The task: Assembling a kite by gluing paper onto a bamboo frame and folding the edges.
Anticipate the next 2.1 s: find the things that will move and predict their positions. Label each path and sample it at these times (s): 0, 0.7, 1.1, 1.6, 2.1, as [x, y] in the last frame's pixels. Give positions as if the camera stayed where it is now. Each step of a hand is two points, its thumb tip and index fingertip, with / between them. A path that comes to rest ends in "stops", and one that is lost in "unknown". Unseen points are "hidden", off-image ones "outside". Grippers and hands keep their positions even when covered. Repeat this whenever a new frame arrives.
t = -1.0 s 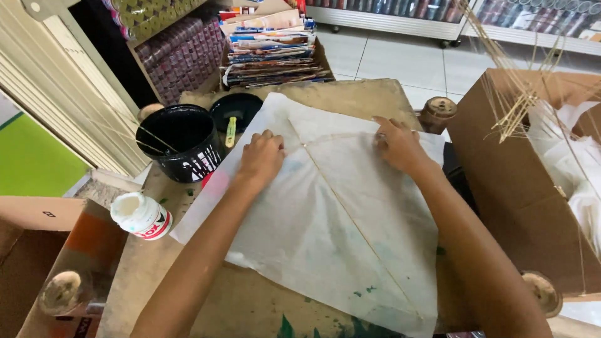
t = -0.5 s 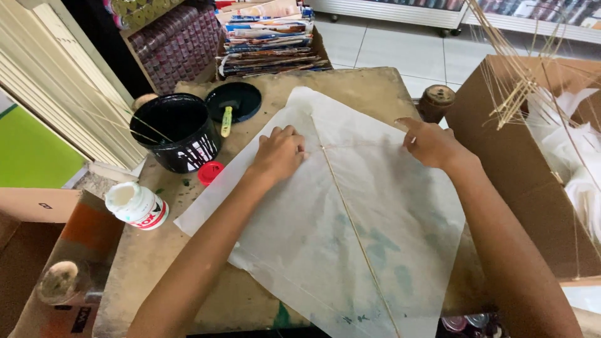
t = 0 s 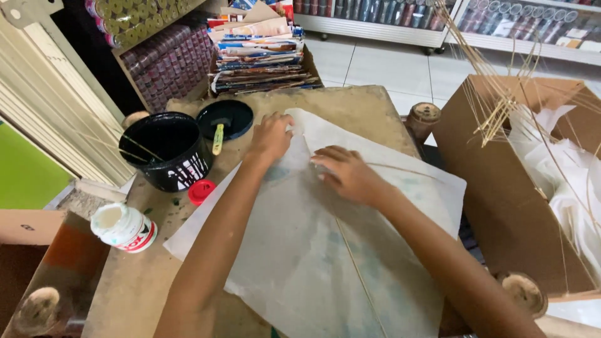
white paper kite with bamboo frame: [331, 225] [331, 218] [330, 218] stops
left hand: [291, 133]/[292, 127] [292, 116]/[294, 104] [298, 114]/[295, 108] [287, 118]/[282, 100] [292, 112]/[282, 91]
right hand: [320, 176]/[309, 160] [305, 171]/[297, 150] [306, 168]/[299, 138] [312, 158]/[304, 134] [312, 158]/[304, 135]

